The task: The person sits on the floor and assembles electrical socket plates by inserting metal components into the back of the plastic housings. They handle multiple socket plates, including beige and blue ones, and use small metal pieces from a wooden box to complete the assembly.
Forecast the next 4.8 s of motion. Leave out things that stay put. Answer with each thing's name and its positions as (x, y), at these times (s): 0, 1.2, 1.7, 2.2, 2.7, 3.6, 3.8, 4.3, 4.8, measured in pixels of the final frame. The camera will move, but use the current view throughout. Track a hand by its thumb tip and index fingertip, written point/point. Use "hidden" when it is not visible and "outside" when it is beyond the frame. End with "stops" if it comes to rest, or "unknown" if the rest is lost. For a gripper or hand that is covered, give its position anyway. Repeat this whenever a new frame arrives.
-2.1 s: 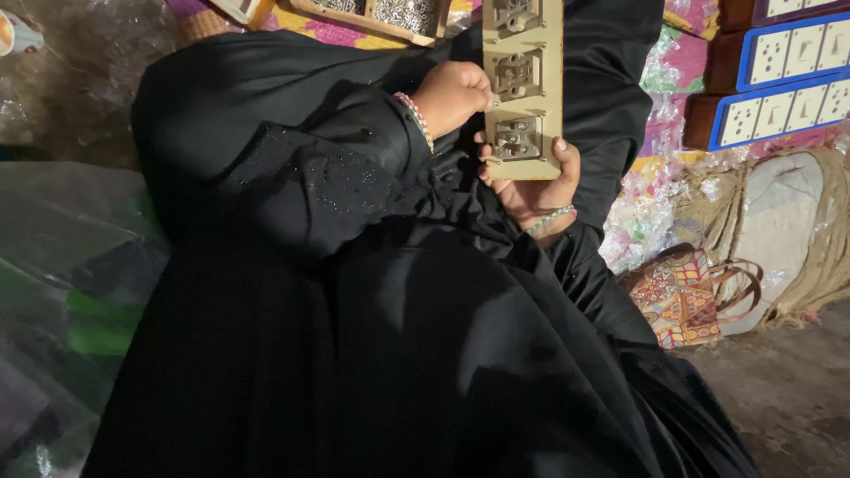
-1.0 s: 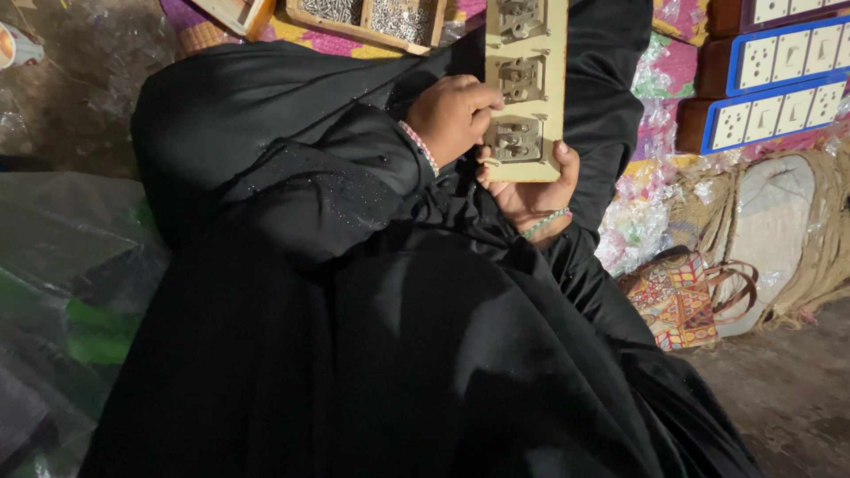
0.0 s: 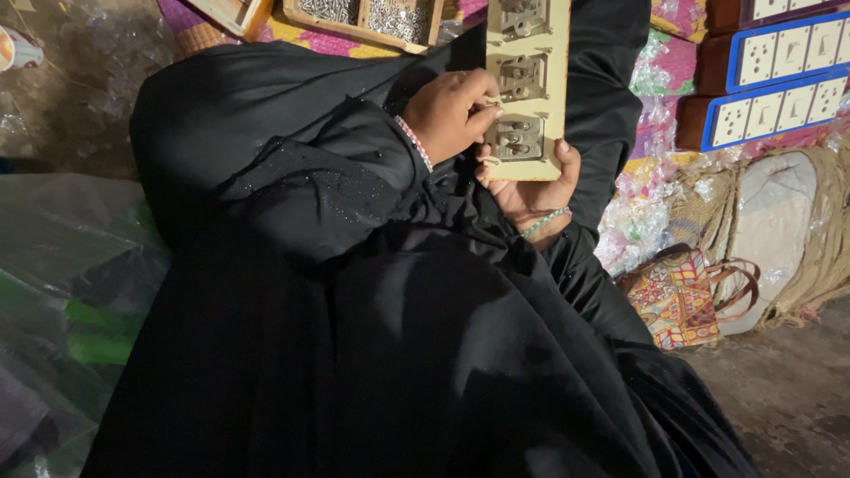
left hand: (495, 107)/(489, 99) (492, 101)/(483, 88) (497, 105)/(484, 86) (492, 84)/(502, 75) (489, 87)/(497, 75) (429, 45)/(423, 39) (431, 53)/(424, 49) (492, 108)/(486, 104) (488, 117)/(483, 112)
right hand: (567, 140)/(505, 109) (571, 145)/(505, 113) (576, 150)/(511, 117) (560, 158)/(497, 117) (550, 160)/(500, 121) (572, 155)/(506, 117) (575, 148)/(508, 111) (568, 143)/(507, 110) (567, 142)/(507, 107)

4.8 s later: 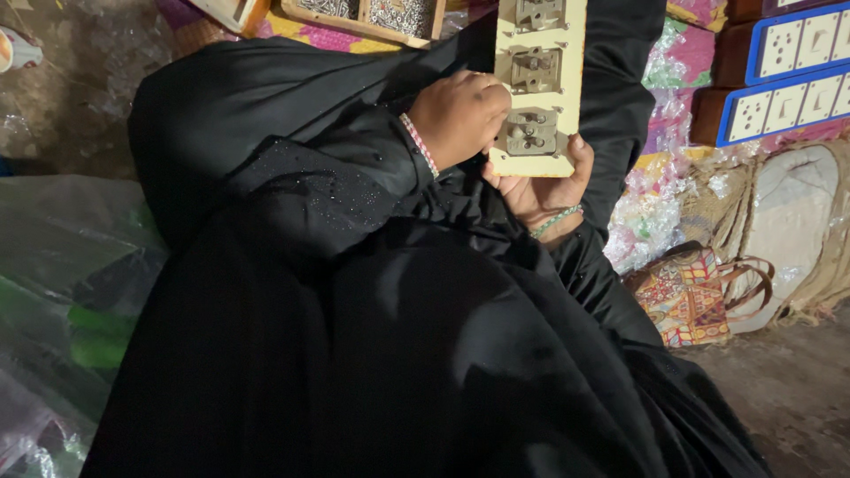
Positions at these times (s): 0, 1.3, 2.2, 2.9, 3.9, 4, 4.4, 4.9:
light blue socket plate with beige back: (538, 58) (540, 56) (539, 56) (537, 56) (536, 60) (536, 61) (537, 64) (501, 68)
left hand: (502, 112)/(497, 107) (504, 117)/(502, 109) (501, 106)/(502, 96) (504, 110)/(497, 96) (503, 119)/(494, 99) (501, 106)/(498, 98) (497, 90)/(493, 83) (503, 85)/(520, 83)
right hand: (584, 137)/(521, 102) (585, 139)/(519, 103) (582, 140)/(521, 102) (584, 140)/(518, 105) (584, 143)/(521, 109) (583, 143)/(519, 107) (583, 142)/(513, 102) (491, 170)/(513, 122)

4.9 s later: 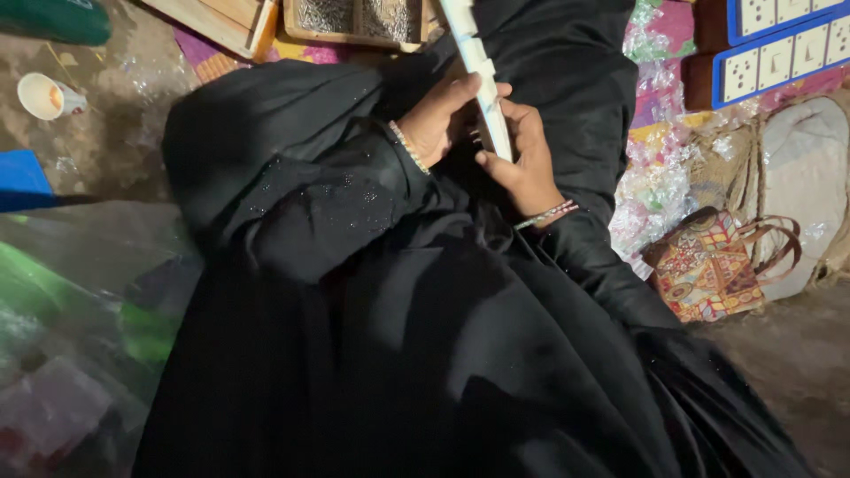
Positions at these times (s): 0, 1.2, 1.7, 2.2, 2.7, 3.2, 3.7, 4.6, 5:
light blue socket plate with beige back: (474, 60) (445, 42) (439, 40) (441, 64) (430, 38) (432, 28) (435, 32) (431, 27) (434, 35)
left hand: (475, 74)/(499, 71) (416, 70)/(478, 7) (411, 56)/(467, 2) (389, 47)/(457, 19) (395, 51)/(458, 12) (404, 49)/(469, 23) (408, 49)/(470, 32) (401, 44)/(459, 17) (410, 41)/(459, 31)
right hand: (481, 158)/(495, 109) (506, 124)/(504, 105) (505, 130)/(499, 122) (496, 155)/(505, 144) (515, 130)/(527, 129) (521, 102)/(528, 116) (499, 107)/(501, 99) (487, 139)/(500, 98) (487, 139)/(501, 124)

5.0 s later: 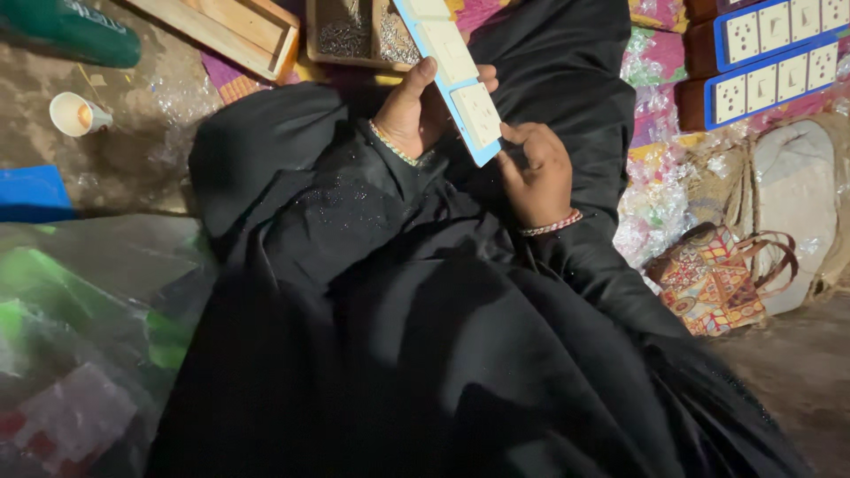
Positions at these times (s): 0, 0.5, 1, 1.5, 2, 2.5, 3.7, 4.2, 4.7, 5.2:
light blue socket plate with beige back: (445, 56) (473, 51) (479, 49) (509, 42) stops
left hand: (422, 62)/(468, 52) (478, 68)/(486, 85) (498, 57)/(505, 96) (422, 18)/(416, 21) outside unknown
right hand: (497, 153)/(510, 138) (496, 175)/(510, 157) (502, 172)/(519, 170) (543, 142)/(538, 142) (539, 146)/(535, 142) (538, 143)/(534, 142) (544, 133)/(538, 139) stops

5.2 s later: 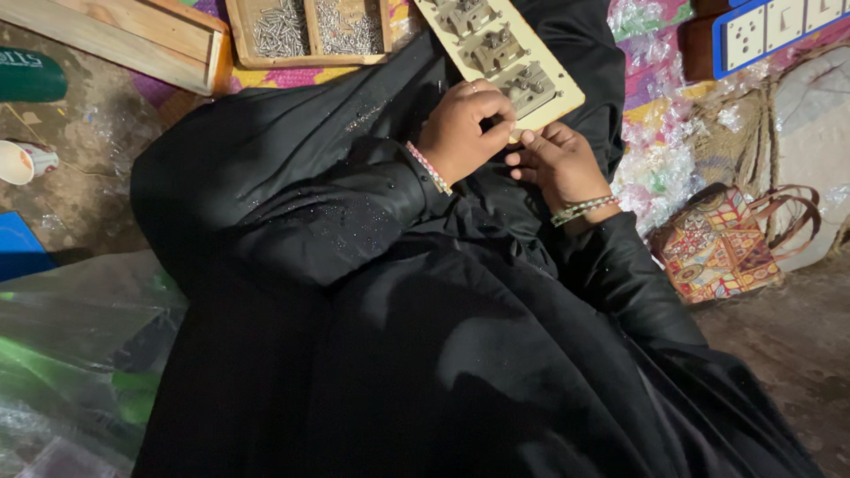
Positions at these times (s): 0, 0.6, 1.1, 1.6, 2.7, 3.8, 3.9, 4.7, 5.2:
light blue socket plate with beige back: (486, 40) (486, 40) (487, 38) (473, 35) (455, 53) (533, 131) (530, 224) (476, 156) (105, 24)
left hand: (510, 121)/(505, 118) (506, 119)/(500, 108) (506, 116)/(499, 105) (507, 116)/(498, 106) (508, 113)/(501, 103) (412, 52)/outside (440, 128)/(451, 58) (454, 76)/outside outside
right hand: (529, 132)/(523, 135) (527, 131)/(521, 133) (529, 131)/(522, 132) (531, 130)/(523, 131) (539, 126)/(525, 125) (703, 110)/(671, 100) (693, 150)/(669, 143) (617, 118)/(652, 66) (529, 117)/(538, 83)

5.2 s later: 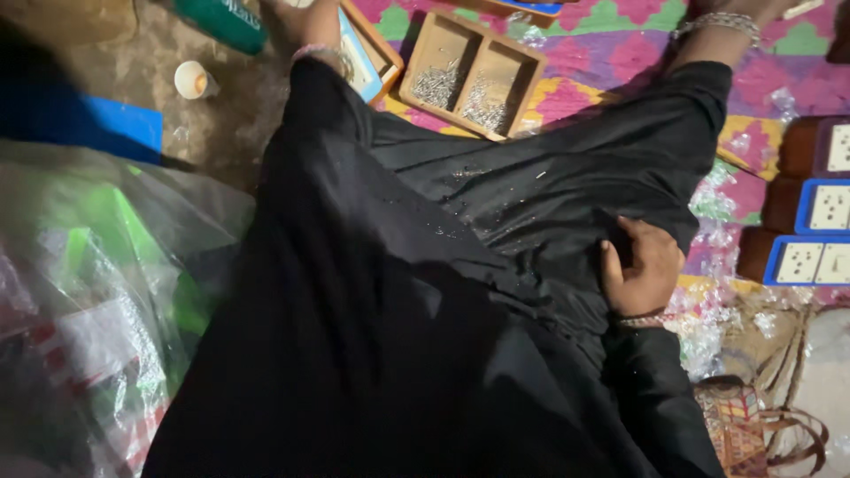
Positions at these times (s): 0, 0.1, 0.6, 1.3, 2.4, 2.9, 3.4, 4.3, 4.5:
light blue socket plate with beige back: (353, 60) (354, 53) outside outside hidden hidden outside stops
long wooden switchboard housing: (372, 53) (372, 53) (372, 53) outside hidden hidden outside stops
left hand: outside outside outside/(244, 8) outside unknown
right hand: (603, 243)/(620, 221) (605, 242)/(621, 221) (603, 244)/(617, 226) (601, 240)/(615, 225) (595, 219)/(604, 201) (593, 213)/(604, 197) (611, 188)/(633, 165) (761, 214)/(836, 257) (758, 214)/(831, 251)

